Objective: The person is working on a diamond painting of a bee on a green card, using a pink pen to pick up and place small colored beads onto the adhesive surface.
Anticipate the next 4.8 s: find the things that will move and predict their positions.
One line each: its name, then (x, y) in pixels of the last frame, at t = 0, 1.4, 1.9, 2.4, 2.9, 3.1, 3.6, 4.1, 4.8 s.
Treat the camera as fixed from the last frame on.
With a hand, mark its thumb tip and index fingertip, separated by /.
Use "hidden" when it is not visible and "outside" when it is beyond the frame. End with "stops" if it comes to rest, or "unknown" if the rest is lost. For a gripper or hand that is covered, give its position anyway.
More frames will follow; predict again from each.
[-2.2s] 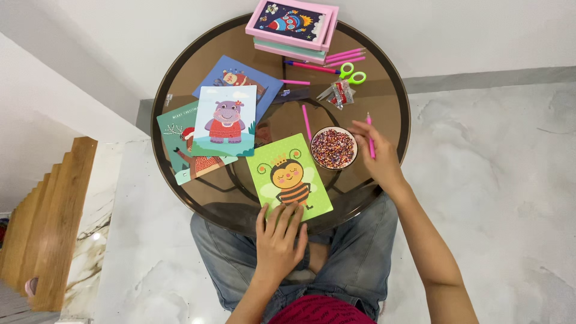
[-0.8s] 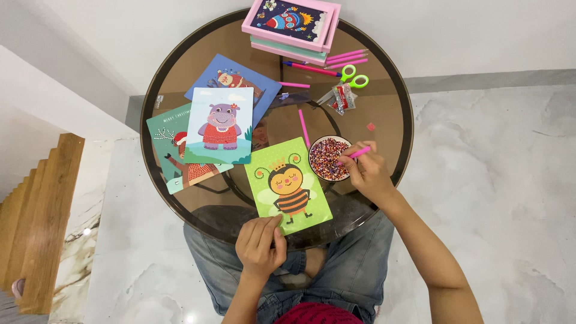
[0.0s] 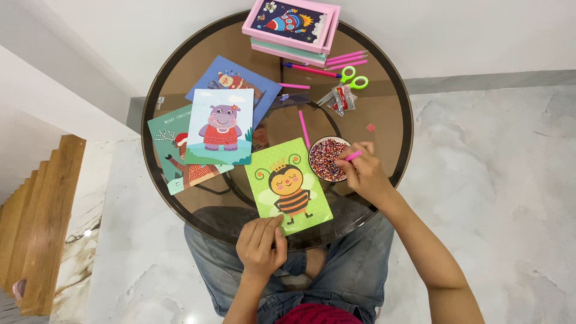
pink diamond painting pen: (350, 157) (346, 180) (365, 180) (324, 167) (321, 166) (321, 166) (319, 171) (315, 175) (311, 175)
left hand: (279, 227)/(283, 219) (280, 226)/(285, 217) (309, 241)/(310, 223) (319, 239)/(318, 220) stops
right hand: (337, 160)/(341, 164) (330, 185)/(329, 176) (350, 179)/(341, 162) (306, 176)/(306, 180) (304, 175)/(304, 180) (304, 176)/(302, 179) (303, 180)/(303, 180) stops

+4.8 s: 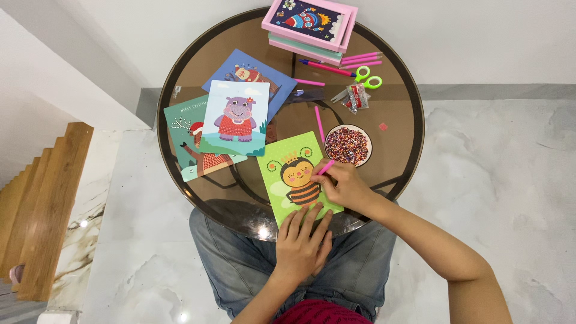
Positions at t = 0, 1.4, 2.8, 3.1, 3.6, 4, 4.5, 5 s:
pink diamond painting pen: (324, 168) (324, 170) (407, 140) (407, 140) (406, 140) (407, 140) (412, 149) (298, 85)
translucent purple ruler: (308, 95) (308, 95) (308, 95) (308, 95) (313, 102) (317, 109) (335, 104) (343, 111)
left hand: (330, 230)/(331, 213) (330, 229)/(330, 212) (290, 101)/(291, 89) (302, 104)/(301, 93) (334, 117)/(333, 105) (296, 115)/(295, 104) (306, 97)/(307, 79) (189, 121)/(153, 120)
right hand: (314, 176)/(313, 176) (316, 176)/(314, 175) (395, 134)/(386, 129) (396, 134)/(386, 129) (394, 134)/(383, 130) (395, 135)/(384, 133) (400, 136)/(388, 131) (281, 100)/(283, 78)

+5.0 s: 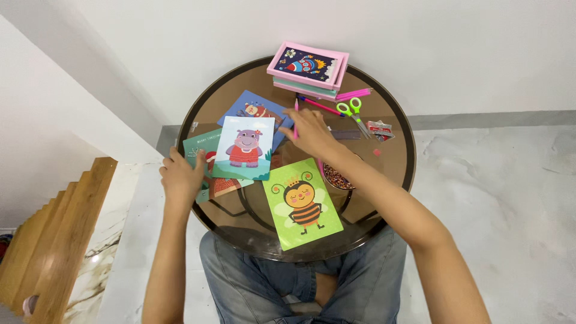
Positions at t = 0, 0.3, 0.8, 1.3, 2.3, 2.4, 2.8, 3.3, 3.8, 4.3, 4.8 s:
pink diamond painting pen: (296, 119) (282, 99) (282, 95) (284, 108) (299, 116) (289, 128) (271, 140) (249, 155) (273, 140) (323, 132) (357, 123)
hippo picture card: (245, 148) (242, 148) (243, 130) (248, 140) (229, 156) (224, 153) (230, 171) (223, 177) (200, 151) (205, 158) (204, 156)
dark green reindeer card: (206, 162) (207, 160) (217, 166) (211, 158) (176, 157) (204, 134) (222, 140) hidden hidden hidden hidden
blue Santa card: (256, 111) (256, 111) (256, 111) (256, 111) (258, 96) (246, 110) (214, 136) hidden hidden hidden hidden
translucent purple ruler: (342, 134) (342, 134) (342, 134) (342, 134) (342, 134) (342, 134) (342, 134) (342, 134) (342, 134) (342, 134) (300, 139)
left hand: (203, 151)/(172, 151) (203, 151)/(188, 148) (200, 151)/(192, 146) (217, 164)/(199, 147) (204, 163)/(191, 147) (202, 161)/(193, 145) (203, 169)/(182, 155) (194, 186)/(190, 181) (182, 160)/(181, 152) (188, 156)/(173, 151) (254, 142)/(250, 130)
right hand: (282, 132)/(284, 113) (260, 142)/(277, 96) (257, 108)/(264, 103) (265, 117)/(265, 110) (280, 103)/(279, 95) (271, 126)/(265, 113) (249, 166)/(241, 167) (240, 180)/(239, 169) (258, 158)/(253, 143) (311, 147)/(303, 131) (338, 135)/(334, 122)

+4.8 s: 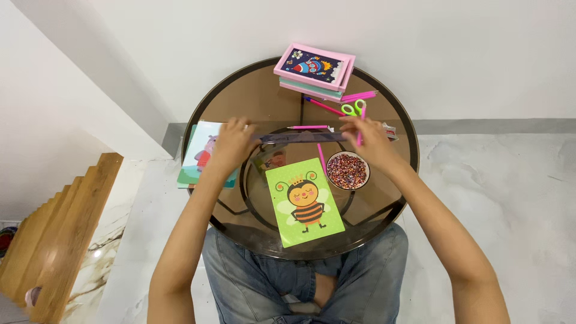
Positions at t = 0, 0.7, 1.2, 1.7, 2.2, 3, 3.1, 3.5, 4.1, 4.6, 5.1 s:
pink diamond painting pen: (361, 124) (322, 129) (356, 82) (348, 108) (352, 112) (439, 126) (438, 140) (433, 155) (449, 161) (437, 185) (421, 216)
translucent purple ruler: (304, 138) (315, 127) (323, 118) (317, 122) (316, 129) (346, 136) (352, 135) (379, 137) (393, 140) (440, 154) (344, 194)
left hand: (258, 141)/(255, 129) (287, 144)/(278, 134) (284, 143)/(280, 133) (279, 145)/(276, 131) (270, 153)/(267, 139) (287, 133)/(288, 129) (293, 131)/(294, 128) (307, 133)/(308, 129) (320, 132)/(327, 129) (312, 120)/(310, 88) (324, 262)/(306, 196)
right hand: (342, 136)/(339, 123) (306, 151)/(310, 141) (349, 102)/(351, 97) (348, 137)/(341, 118) (353, 140)/(344, 120) (415, 129)/(413, 124) (407, 147)/(412, 140) (399, 162)/(409, 148) (426, 152)/(427, 154) (496, 176)/(491, 180) (416, 234)/(408, 239)

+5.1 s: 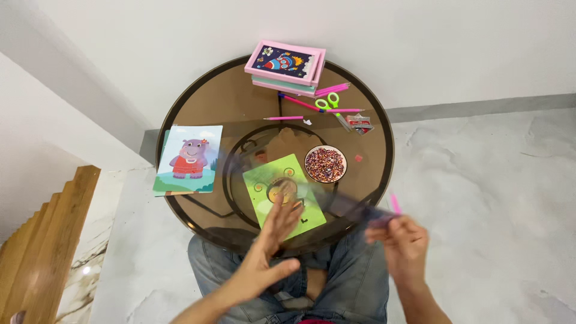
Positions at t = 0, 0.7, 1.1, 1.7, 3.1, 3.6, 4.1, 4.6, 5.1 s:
pink diamond painting pen: (396, 205) (372, 219) (362, 162) (350, 163) (342, 165) (345, 162) (358, 156) (344, 166) (364, 156)
translucent purple ruler: (315, 192) (191, 314) (194, 284) (194, 268) (192, 270) (190, 273) (156, 275) (129, 245) (169, 252)
left hand: (299, 261)/(279, 197) (213, 272)/(232, 255) (207, 248)/(221, 234) (220, 228)/(241, 228) (221, 227)/(242, 226) (223, 226)/(243, 225) (255, 237)/(249, 240) (227, 211)/(238, 229) (261, 214)/(259, 209)
right hand: (392, 223)/(385, 228) (410, 233)/(374, 194) (349, 156)/(353, 157) (345, 160)/(343, 164) (334, 166)/(335, 169) (340, 161)/(338, 168) (358, 151)/(351, 158) (335, 166)/(335, 172) (352, 155)/(354, 158)

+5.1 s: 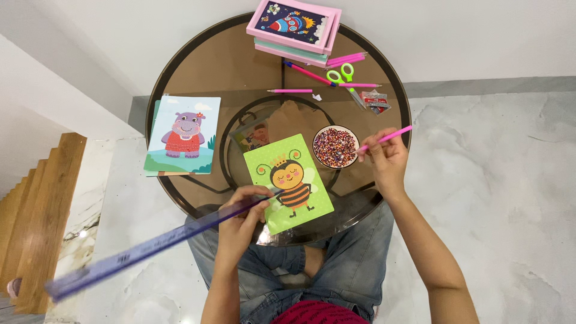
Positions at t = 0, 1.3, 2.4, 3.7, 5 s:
pink diamond painting pen: (385, 139) (315, 169) (312, 177) (315, 169) (308, 176)
translucent purple ruler: (167, 241) (237, 122) (244, 124) (248, 128) (249, 128)
left hand: (269, 200)/(266, 195) (288, 172)/(291, 169) (290, 174)/(292, 168) stops
right hand: (371, 137)/(373, 140) (300, 175)/(302, 177) (298, 180)/(300, 182) (302, 175)/(304, 174) (297, 179)/(301, 181)

